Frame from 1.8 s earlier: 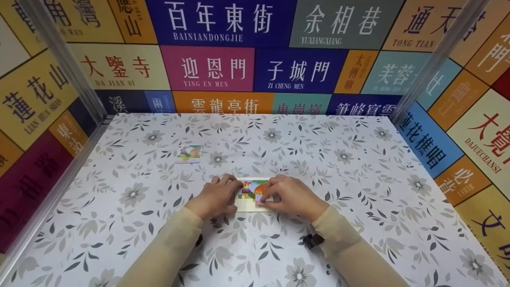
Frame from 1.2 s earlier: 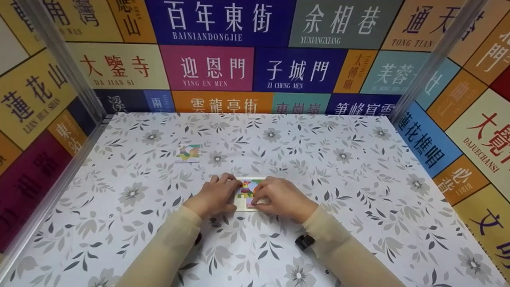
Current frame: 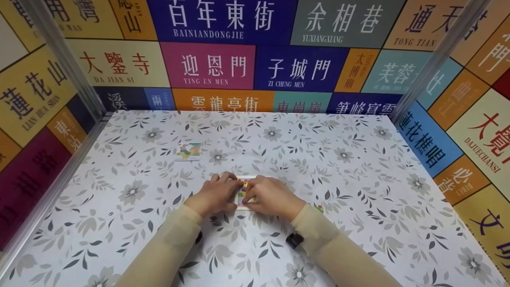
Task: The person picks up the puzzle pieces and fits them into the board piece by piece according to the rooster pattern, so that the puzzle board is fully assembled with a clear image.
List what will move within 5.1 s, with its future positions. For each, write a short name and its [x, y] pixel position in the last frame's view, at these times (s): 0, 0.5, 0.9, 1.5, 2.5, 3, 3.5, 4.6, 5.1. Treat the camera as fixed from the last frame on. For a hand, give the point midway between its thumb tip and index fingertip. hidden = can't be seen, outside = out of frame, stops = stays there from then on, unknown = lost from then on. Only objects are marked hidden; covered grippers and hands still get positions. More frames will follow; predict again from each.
yellow and purple puzzle piece: hidden hidden hidden hidden [302, 212] [301, 211] [299, 211] [292, 207] [288, 205]
right hand: [249, 201] [252, 201] [261, 198] [282, 192] [300, 202] [306, 209] [305, 209] [299, 207] [296, 205]

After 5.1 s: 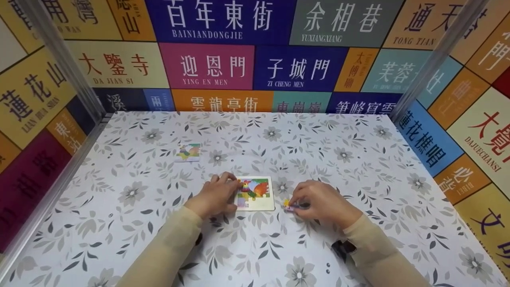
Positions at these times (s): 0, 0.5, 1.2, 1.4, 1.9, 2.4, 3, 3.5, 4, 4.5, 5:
yellow and purple puzzle piece: [288, 206] [282, 203] [271, 197] [269, 195] [268, 194] [263, 195] [260, 197] [254, 200] stops
right hand: [296, 205] [289, 201] [277, 198] [275, 197] [274, 196] [269, 196] [266, 197] [263, 202] [260, 202] [261, 202] [271, 200]

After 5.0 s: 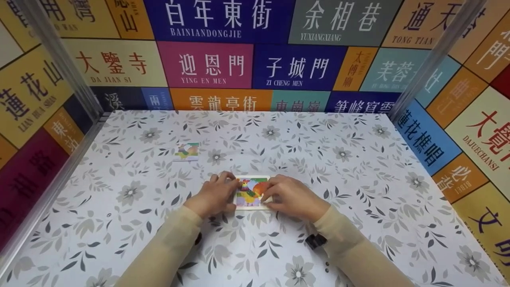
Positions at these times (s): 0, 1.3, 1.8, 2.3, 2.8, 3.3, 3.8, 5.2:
green and purple puzzle piece: hidden hidden [315, 211] [315, 210] [314, 210] [309, 206] [302, 204] [282, 199]
right hand: [270, 200] [311, 199] [317, 203] [318, 206] [319, 206] [315, 205] [308, 203] [288, 198]

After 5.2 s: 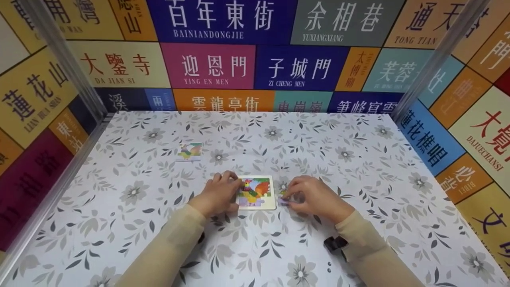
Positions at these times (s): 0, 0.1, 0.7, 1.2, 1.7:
green and purple puzzle piece: [284, 199] [283, 199] [270, 201] stops
right hand: [291, 198] [289, 198] [278, 200] [275, 202] [273, 201]

